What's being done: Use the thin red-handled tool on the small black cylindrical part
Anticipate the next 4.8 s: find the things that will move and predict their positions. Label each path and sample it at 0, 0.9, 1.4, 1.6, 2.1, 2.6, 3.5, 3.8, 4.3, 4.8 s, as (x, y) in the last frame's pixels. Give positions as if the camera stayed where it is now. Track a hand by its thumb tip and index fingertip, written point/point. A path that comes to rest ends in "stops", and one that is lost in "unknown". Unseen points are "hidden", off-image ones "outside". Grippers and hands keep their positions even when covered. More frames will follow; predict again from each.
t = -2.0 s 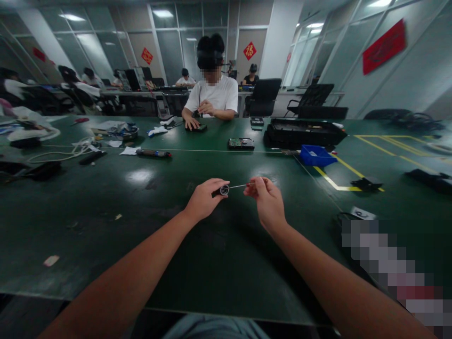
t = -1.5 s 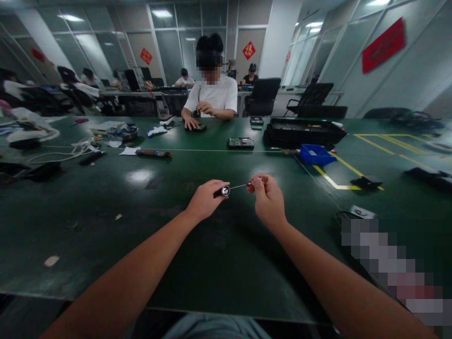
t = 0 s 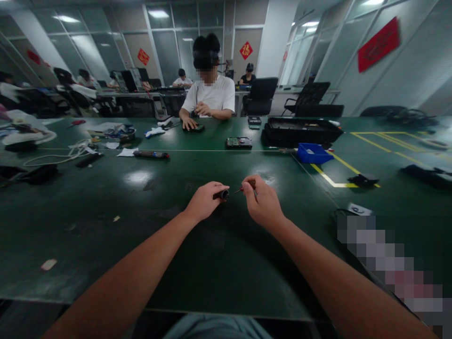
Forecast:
thin red-handled screwdriver: (244, 188) (239, 213) (241, 196) (242, 197) (247, 189) (245, 184) (242, 186) (244, 184) (245, 183) (239, 189)
small round metal insert: hidden hidden (227, 195) (227, 194) (227, 194) (219, 186) (221, 188) stops
left hand: (223, 197)/(230, 187) (223, 195)/(226, 182) (229, 200)/(234, 190) (231, 202)/(236, 191) (229, 199)/(233, 187) (222, 192)/(222, 180) (225, 195)/(225, 182) stops
right hand: (244, 183)/(242, 185) (237, 223)/(239, 222) (233, 196)/(228, 193) (232, 196)/(229, 195) (239, 188)/(238, 182) (250, 181)/(247, 175) (242, 186)/(239, 181) (245, 182)/(243, 179) (248, 178)/(246, 179) (236, 193)/(233, 188)

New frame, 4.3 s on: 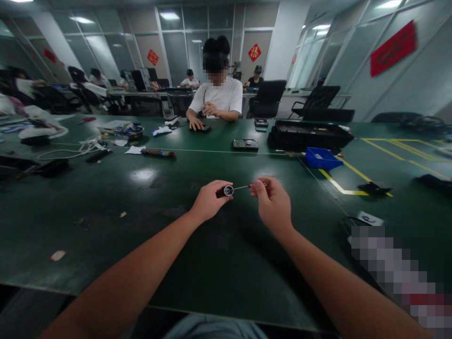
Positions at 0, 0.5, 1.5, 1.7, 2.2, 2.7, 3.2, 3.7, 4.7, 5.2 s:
right hand: (256, 180)/(254, 182) (244, 195)/(241, 190) (263, 179)/(256, 181) (259, 182)/(253, 181) (247, 191)/(245, 182) (254, 184)/(249, 182) (264, 177)/(258, 180) (247, 187)/(247, 187) (249, 188)/(246, 185) (263, 179)/(256, 180)

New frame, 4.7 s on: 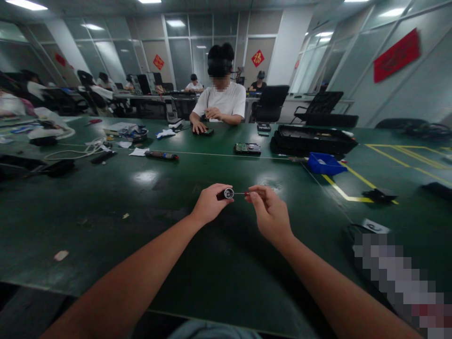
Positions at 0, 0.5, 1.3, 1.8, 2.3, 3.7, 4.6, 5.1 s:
thin red-handled screwdriver: (249, 194) (257, 190) (253, 198) (253, 200) (248, 198) (256, 191) (250, 196) (259, 190)
right hand: (252, 193)/(248, 189) (266, 184)/(259, 185) (244, 196)/(256, 206) (243, 198)/(257, 209) (243, 202)/(242, 198) (262, 185)/(259, 187) (251, 195)/(247, 192) (269, 181)/(264, 185)

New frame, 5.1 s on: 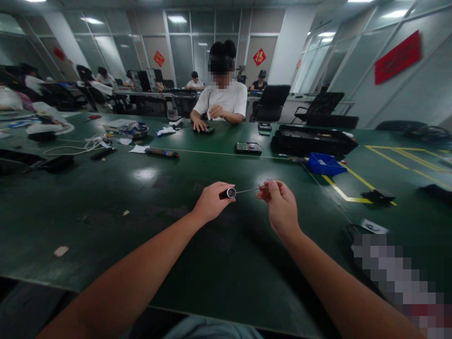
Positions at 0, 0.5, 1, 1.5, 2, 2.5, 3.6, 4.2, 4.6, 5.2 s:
thin red-handled screwdriver: (260, 188) (253, 191) (252, 193) (253, 192) (251, 195) (260, 189) (257, 193) (256, 193) (242, 207) (250, 200)
small round metal insert: (232, 192) (232, 193) (230, 193) (231, 193) (231, 194) (230, 193) (231, 195) (235, 207) (237, 204) (240, 200)
right hand: (270, 180)/(264, 184) (257, 189)/(255, 188) (253, 191)/(251, 189) (257, 189)/(254, 187) (250, 194)/(246, 195) (268, 180)/(262, 185) (259, 189)/(256, 190) (257, 192)/(251, 190) (235, 212)/(237, 209) (242, 199)/(238, 199)

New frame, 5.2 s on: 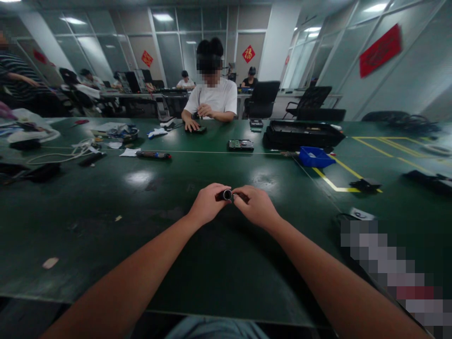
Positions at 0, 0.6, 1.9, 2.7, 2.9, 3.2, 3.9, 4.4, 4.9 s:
thin red-handled screwdriver: (242, 197) (240, 198) (243, 188) (244, 191) (243, 192) (243, 190) (245, 188) (244, 192) (252, 184)
small round metal insert: (232, 198) (227, 196) (222, 190) stops
left hand: (230, 200)/(233, 190) (231, 201)/(235, 191) (225, 196)/(226, 184) stops
right hand: (234, 196)/(230, 196) (232, 196)/(228, 196) (245, 187)/(244, 180) (241, 191)/(241, 186) (239, 194)/(236, 191) (245, 188)/(243, 184) (247, 185)/(245, 184) (242, 193)/(238, 194) (259, 176)/(255, 179)

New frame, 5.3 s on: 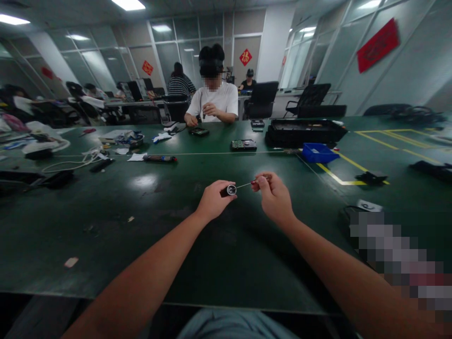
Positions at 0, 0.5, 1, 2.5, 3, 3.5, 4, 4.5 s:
thin red-handled screwdriver: (255, 182) (251, 190) (261, 180) (255, 183) (255, 183) (253, 188) (255, 184) (257, 183)
right hand: (259, 177)/(255, 179) (249, 188)/(246, 189) (268, 172)/(262, 176) (260, 177)/(255, 179) (260, 177)/(255, 179) (249, 185)/(253, 191) (259, 178)/(254, 180) (262, 177)/(257, 179)

